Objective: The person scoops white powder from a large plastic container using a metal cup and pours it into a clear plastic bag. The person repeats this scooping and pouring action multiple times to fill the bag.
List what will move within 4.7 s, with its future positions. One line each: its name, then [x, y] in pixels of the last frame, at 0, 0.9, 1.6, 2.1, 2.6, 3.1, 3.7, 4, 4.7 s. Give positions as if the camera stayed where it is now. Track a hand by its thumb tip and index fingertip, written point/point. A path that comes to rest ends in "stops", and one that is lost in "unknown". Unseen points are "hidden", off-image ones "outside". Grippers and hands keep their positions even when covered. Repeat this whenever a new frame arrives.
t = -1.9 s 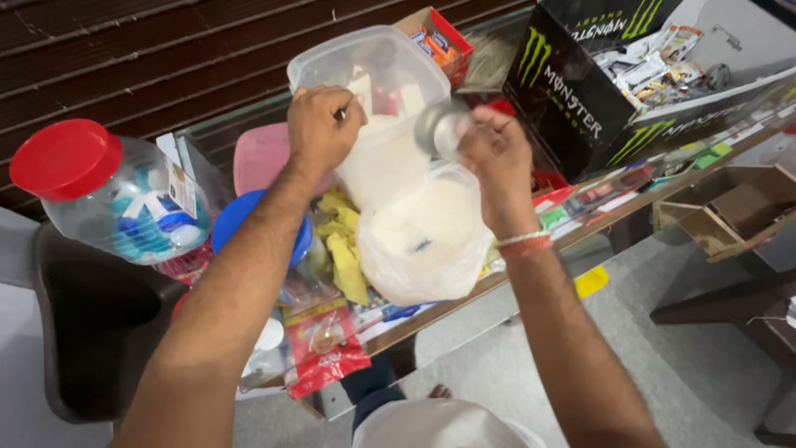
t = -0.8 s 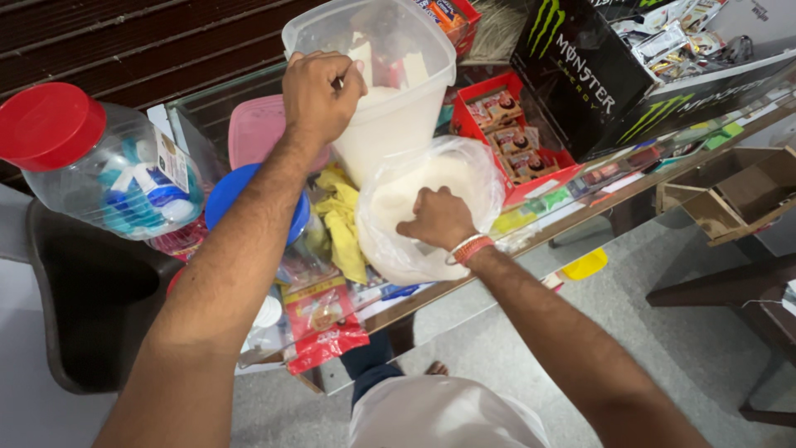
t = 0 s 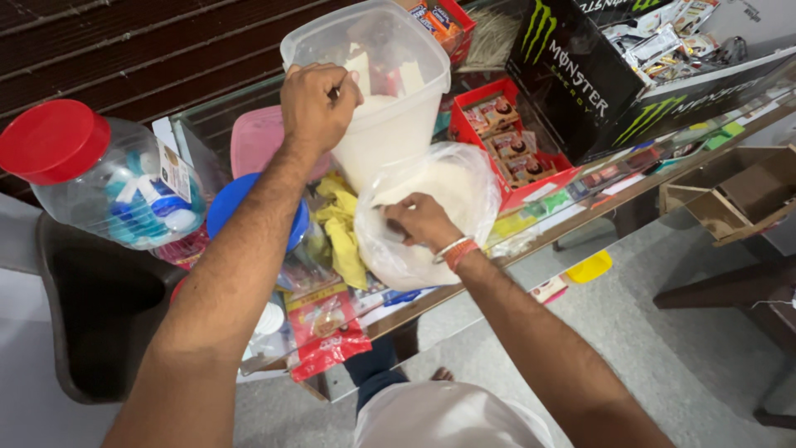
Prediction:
small metal cup: [396, 221] [411, 178] [402, 33] [360, 19] [449, 127] [465, 192] [451, 180] [464, 190] [439, 200]
clear plastic bag of white powder: [427, 214] [427, 214] [427, 214] [427, 214] [427, 214] [433, 246] [434, 222] [437, 230] [424, 223]
left hand: [356, 78]/[353, 102] [359, 78]/[356, 101] [359, 81]/[358, 100] [358, 79]/[357, 101] [363, 81]/[358, 94] [460, 209]/[431, 203] [411, 187]/[414, 183] [446, 244]/[434, 236] [377, 224]/[369, 207]
right hand: [386, 211]/[397, 216] [440, 166]/[432, 168] [400, 39]/[423, 2] [380, 59]/[357, 12] [449, 140]/[480, 104] [455, 210]/[466, 167] [459, 185]/[463, 152] [466, 201]/[474, 161] [455, 194]/[457, 172]

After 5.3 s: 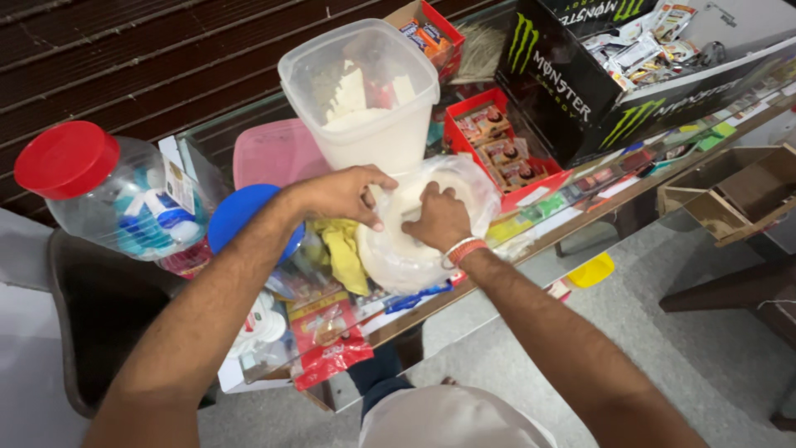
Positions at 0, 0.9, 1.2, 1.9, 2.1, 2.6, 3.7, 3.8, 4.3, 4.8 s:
small metal cup: [414, 215] [399, 223] [404, 220] [416, 109] [398, 50] [352, 53] [437, 189] [438, 187] [401, 214] [385, 227]
left hand: [377, 230]/[393, 186] [372, 203]/[384, 190] [372, 198]/[380, 189] [369, 197]/[376, 193] [372, 198]/[377, 194] [376, 197]/[376, 194] [377, 159]/[371, 151] [375, 161]/[369, 155] stops
right hand: [405, 228]/[427, 199] [422, 222]/[419, 214] [425, 222]/[420, 213] [449, 92]/[445, 110] [425, 33]/[428, 47] [359, 80]/[353, 29] [429, 205]/[448, 175] [430, 207]/[448, 175] [396, 227]/[411, 198] [375, 231]/[403, 213]

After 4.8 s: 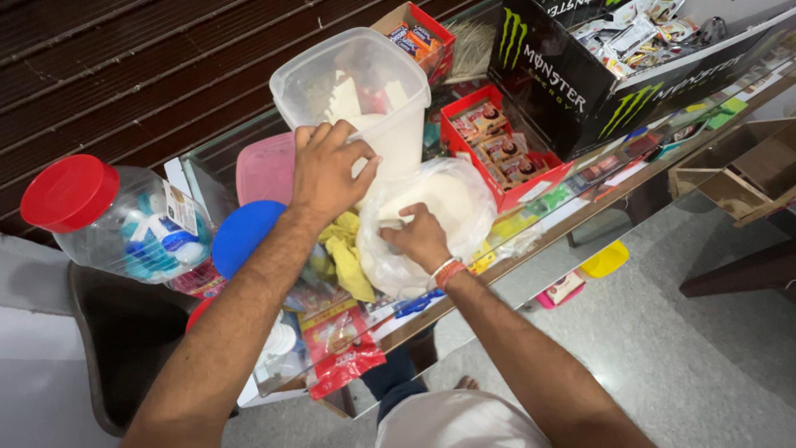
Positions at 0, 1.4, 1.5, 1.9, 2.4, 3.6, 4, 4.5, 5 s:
small metal cup: [392, 229] [416, 215] [413, 215] [415, 201] [401, 66] [449, 127] [447, 210] [412, 240] [414, 233]
right hand: [382, 234]/[409, 214] [437, 216]/[433, 209] [436, 216]/[432, 208] [442, 201]/[437, 193] [426, 63]/[434, 60] [464, 135]/[485, 123] [443, 229]/[456, 185] [404, 257]/[424, 212] [405, 247]/[429, 207]

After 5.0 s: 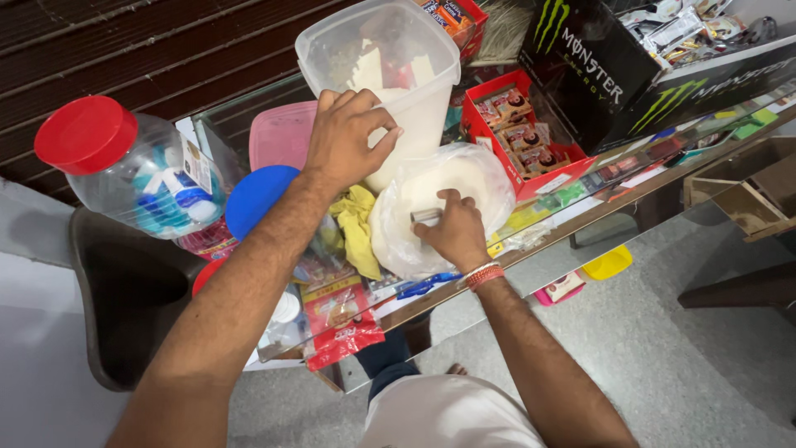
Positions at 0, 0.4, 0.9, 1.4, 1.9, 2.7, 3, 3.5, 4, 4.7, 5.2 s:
small metal cup: [427, 217] [439, 209] [445, 204] [450, 202] [449, 207] [450, 203] [443, 204] [432, 206] [441, 204] [466, 124] [392, 34]
clear plastic bag of white powder: [438, 209] [438, 209] [438, 209] [441, 212] [457, 203] [443, 212] [447, 210] [447, 210] [440, 214] stops
left hand: [398, 135]/[388, 133] [410, 145]/[399, 141] [420, 208]/[415, 185] [398, 235]/[394, 234] [411, 191]/[421, 187] [381, 208]/[396, 204] [387, 189]/[415, 185] [407, 210]/[410, 188] [397, 184]/[397, 148] [377, 134]/[369, 116] [375, 135]/[366, 119]
right hand: [417, 230]/[444, 192] [434, 223]/[454, 187] [437, 221]/[460, 183] [441, 219]/[463, 182] [443, 222]/[463, 193] [442, 216]/[467, 188] [435, 217]/[458, 194] [445, 200]/[449, 200] [464, 201]/[456, 204] [500, 117]/[490, 127] [394, 22]/outside

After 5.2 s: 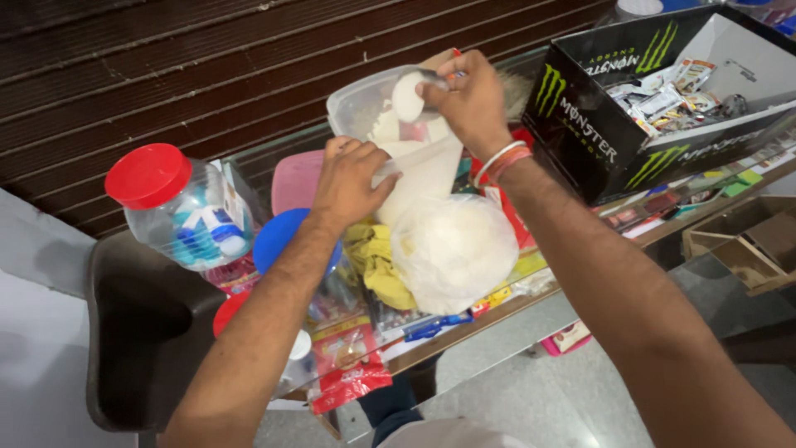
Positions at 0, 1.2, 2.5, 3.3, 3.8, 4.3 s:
small metal cup: [415, 96] [468, 227] [465, 245] [462, 244] [464, 242] [465, 233]
left hand: [396, 179]/[388, 164] [394, 180]/[385, 167] [465, 217]/[489, 202] [466, 204]/[468, 202] [478, 198]/[479, 201] [480, 206]/[479, 210]
right hand: [418, 87]/[442, 68] [489, 219]/[490, 215] [450, 256]/[477, 237] [445, 257]/[478, 233] [449, 255]/[480, 230] [443, 243]/[477, 225]

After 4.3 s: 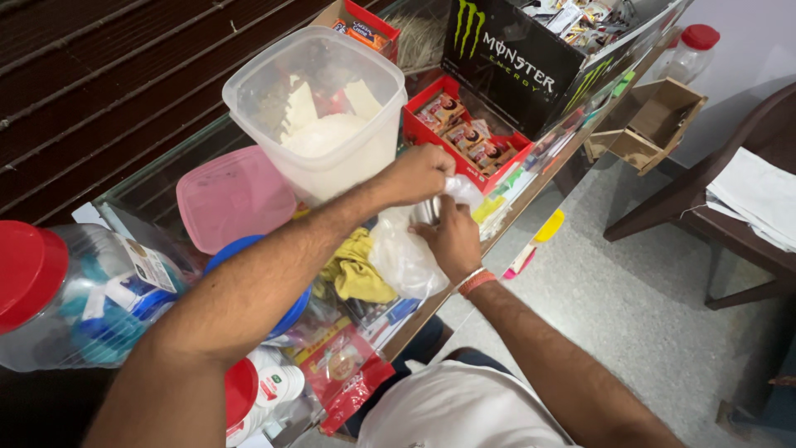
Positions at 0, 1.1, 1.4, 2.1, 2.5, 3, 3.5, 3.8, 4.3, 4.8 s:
small metal cup: [429, 210] [425, 206] [428, 205] [430, 212] [453, 184] [392, 56] [334, 56] [304, 55] [461, 151] [470, 200]
clear plastic bag of white powder: [414, 241] [418, 226] [420, 228] [421, 227] [421, 228] [423, 220] [425, 219] [428, 221] [423, 227] [423, 229]
left hand: [441, 179]/[441, 183] [415, 173]/[418, 167] [415, 172]/[419, 158] [412, 178]/[420, 161] [409, 174]/[416, 161] [411, 175]/[416, 165] [419, 171]/[424, 163] [423, 170]/[427, 164] [418, 175]/[416, 175] [416, 176]/[422, 165]
right hand: [410, 228]/[440, 198] [424, 229]/[435, 213] [423, 224]/[444, 185] [424, 229]/[439, 194] [435, 205]/[464, 164] [382, 95]/[395, 29] [314, 92]/[289, 88] [315, 77]/[281, 28] [465, 147]/[450, 143] [463, 203]/[471, 190]

